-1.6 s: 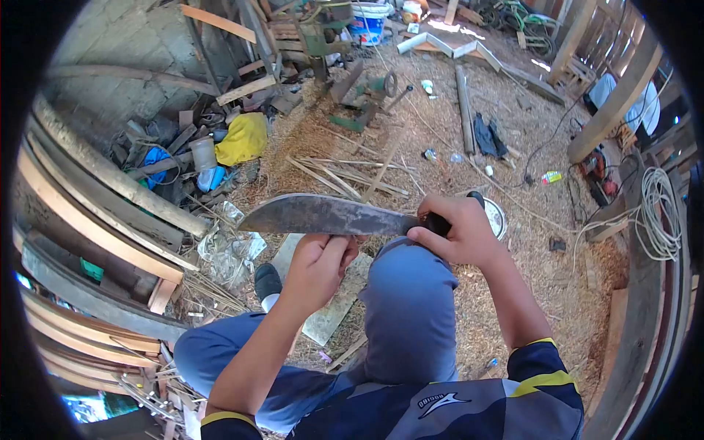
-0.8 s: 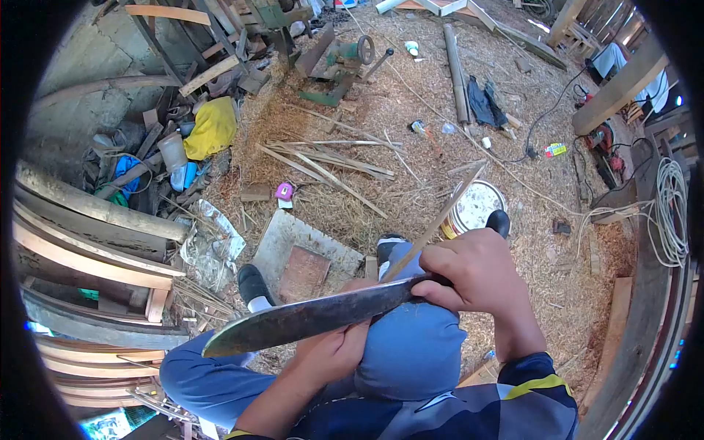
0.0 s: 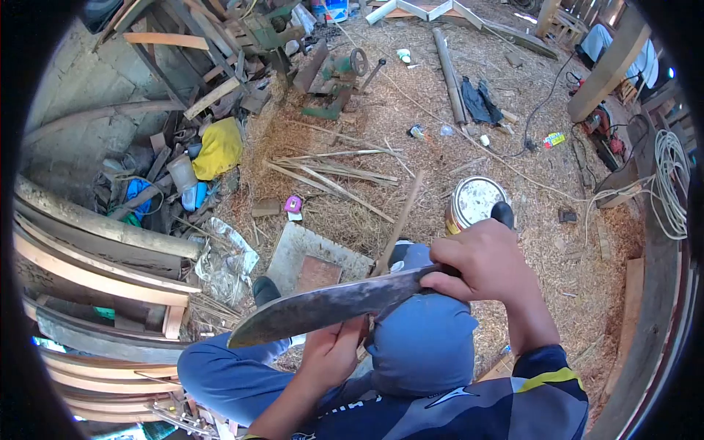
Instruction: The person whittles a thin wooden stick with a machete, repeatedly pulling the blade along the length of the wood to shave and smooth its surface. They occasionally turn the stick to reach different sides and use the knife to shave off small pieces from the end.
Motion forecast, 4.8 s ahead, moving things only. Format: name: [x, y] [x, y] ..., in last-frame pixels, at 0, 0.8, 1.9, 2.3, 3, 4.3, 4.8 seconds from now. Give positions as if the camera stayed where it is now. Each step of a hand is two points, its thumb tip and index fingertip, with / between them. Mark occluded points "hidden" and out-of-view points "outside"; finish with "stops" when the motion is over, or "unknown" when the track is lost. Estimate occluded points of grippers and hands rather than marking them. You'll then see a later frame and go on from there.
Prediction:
machete with black handle: [368, 295] [362, 299] [349, 253] [322, 106] [207, 127] [283, 304] [280, 306]
thin wooden stick: [387, 253] [395, 256] [339, 288] [248, 299] [202, 287] [251, 318] [257, 325]
left hand: [355, 312]/[367, 310] [361, 313]/[369, 311] [333, 310]/[346, 318] [241, 305]/[268, 312] [203, 346]/[214, 324] [254, 314]/[254, 311] [259, 318]/[262, 318]
right hand: [420, 283]/[450, 266] [412, 291]/[447, 269] [412, 274]/[433, 268] [356, 226]/[378, 219] [198, 176]/[214, 187] [297, 320]/[311, 315] [297, 314]/[315, 313]

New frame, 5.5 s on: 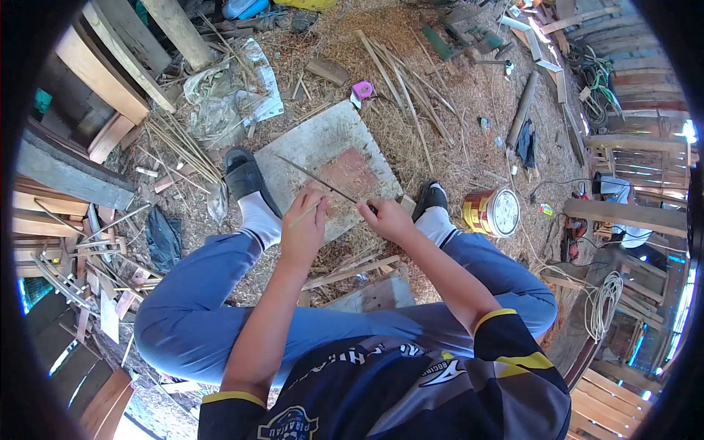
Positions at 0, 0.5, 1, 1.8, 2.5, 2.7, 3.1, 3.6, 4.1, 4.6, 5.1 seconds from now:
machete with black handle: [328, 185] [336, 189] [344, 190] [347, 188] [348, 194] [344, 197] [355, 190] stops
thin wooden stick: [312, 207] [312, 209] [312, 211] [315, 217] [318, 218] [316, 217] [316, 218] [316, 221] [328, 228] [334, 230] [336, 235]
left hand: [326, 200]/[322, 196] [326, 201]/[324, 196] [328, 201]/[324, 199] [329, 204]/[326, 202] [332, 209]/[329, 206] [332, 208]/[328, 206] [331, 207]/[327, 206] [332, 209]/[328, 209] [340, 217]/[340, 216] [342, 221]/[342, 216] [344, 223]/[345, 220]
right hand: [359, 205]/[372, 215] [362, 206]/[373, 214] [369, 208]/[380, 217] [369, 208]/[379, 217] [370, 214]/[381, 222] [371, 215]/[381, 222] stops

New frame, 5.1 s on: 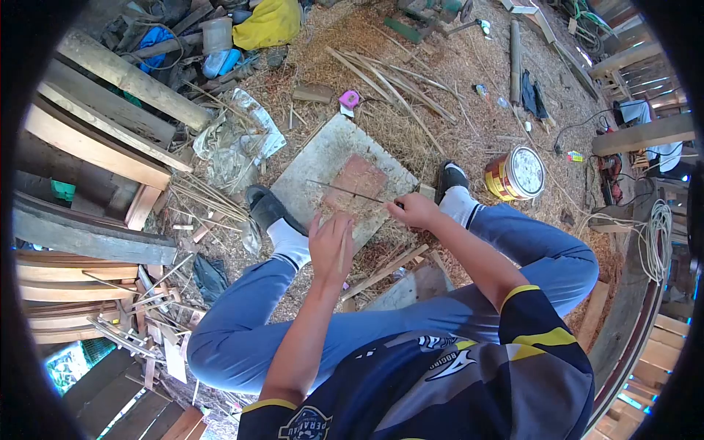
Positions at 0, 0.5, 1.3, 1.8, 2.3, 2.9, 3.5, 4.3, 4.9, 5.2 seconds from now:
thin wooden stick: [344, 236] [342, 236] [323, 228] [323, 227] [322, 225] [327, 227] [327, 223] [337, 228] [332, 227] [332, 230]
left hand: [348, 224]/[349, 221] [348, 222]/[348, 218] [336, 217]/[333, 217] [334, 217]/[333, 217] [333, 215]/[331, 215] [340, 215]/[337, 215] [339, 213]/[336, 212] [346, 215]/[345, 210] stops

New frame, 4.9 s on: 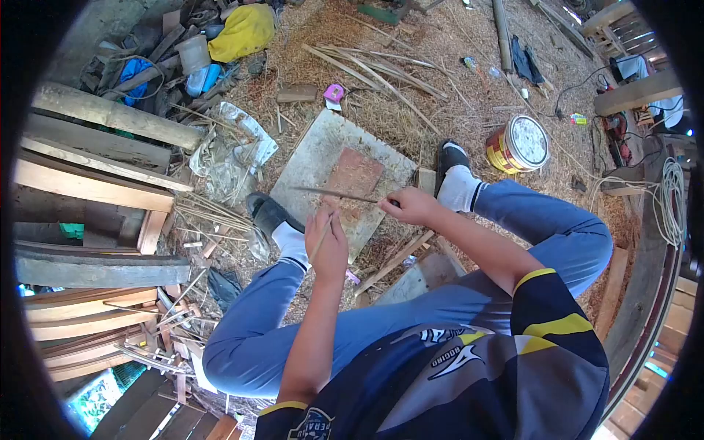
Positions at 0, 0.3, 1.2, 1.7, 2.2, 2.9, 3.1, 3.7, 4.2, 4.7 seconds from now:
machete with black handle: [350, 197] [349, 196] [363, 183] [346, 195] [348, 193] [358, 195] [352, 199] [367, 187] [434, 64] hidden
thin wooden stick: [324, 229] [325, 231] [329, 226] [328, 234] [327, 238] [307, 229] [301, 224] [303, 228] [322, 168] [610, 190]
left hand: [335, 214]/[334, 213] [334, 214]/[334, 212] [335, 213]/[335, 210] [337, 215]/[337, 210] [337, 216]/[337, 210] [320, 213]/[323, 212] [311, 211]/[314, 209] [317, 212]/[318, 209] [283, 193]/[300, 181] [583, 226]/[570, 189]
right hand: [382, 205]/[396, 208] [381, 203]/[395, 208] [385, 196]/[399, 201] [378, 203]/[394, 208] [378, 206]/[391, 210] [386, 207]/[398, 212] [378, 212]/[392, 214] [388, 201]/[402, 208] [418, 83]/[421, 109] [648, 129]/[652, 159]

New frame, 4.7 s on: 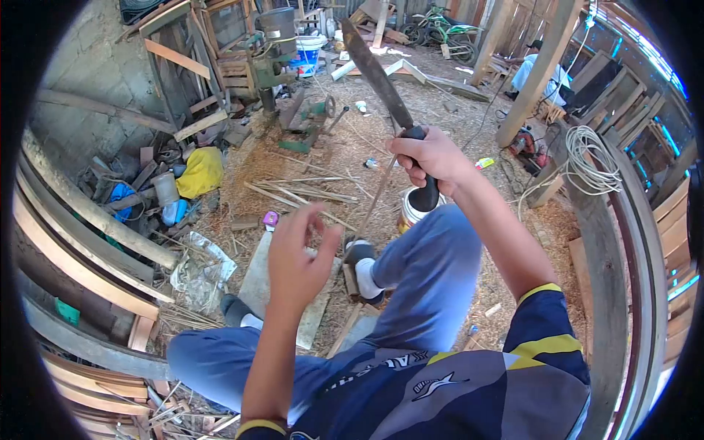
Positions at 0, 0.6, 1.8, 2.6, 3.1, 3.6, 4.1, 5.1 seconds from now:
machete with black handle: [396, 106] [433, 119] [375, 183] [363, 234] [368, 230] [371, 215] [341, 222] [258, 201]
thin wooden stick: [376, 198] hidden [351, 219] [368, 246] [367, 251] [349, 274] [345, 239] [258, 229]
left hand: [327, 222]/[322, 211] [381, 233]/[370, 226] [345, 232]/[346, 235] [361, 260]/[361, 268] [361, 268]/[360, 271] [337, 298]/[335, 303] [339, 249]/[349, 253] [256, 231]/[269, 235]
right hand: [388, 145]/[406, 157] [422, 149]/[438, 166] [414, 218]/[420, 216] [401, 251]/[411, 246] [398, 248]/[411, 245] [403, 240]/[415, 242] [394, 243]/[403, 222] [300, 185]/[296, 175]

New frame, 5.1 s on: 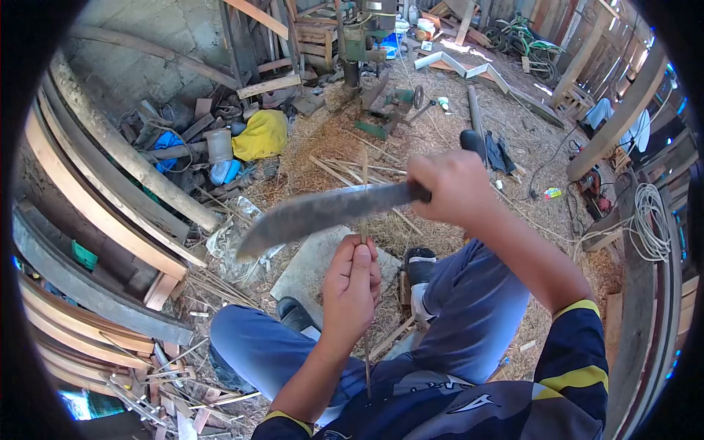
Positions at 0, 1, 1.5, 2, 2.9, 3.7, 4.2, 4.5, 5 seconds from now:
machete with black handle: [363, 200] [477, 222] [468, 226] [461, 231] [456, 228] [468, 221] [460, 226] [459, 227] [465, 219]
thin wooden stick: [365, 242] [481, 206] [477, 211] [473, 222] [461, 214] [438, 254] [464, 206] [463, 210] [445, 250]
left hand: [364, 245]/[377, 252] [460, 230]/[459, 245] [454, 233]/[455, 237] [457, 238]/[456, 246] [447, 239]/[449, 251] [433, 268]/[430, 273] [451, 234]/[454, 244] [454, 239]/[453, 249] [442, 265]/[441, 267]
right hand: [421, 195]/[422, 182] [517, 242]/[524, 222] [509, 232]/[513, 223] [504, 230]/[510, 223] [502, 236]/[509, 228] [514, 235]/[520, 228] [508, 233]/[511, 228] [509, 232]/[512, 225] [516, 238]/[521, 231]

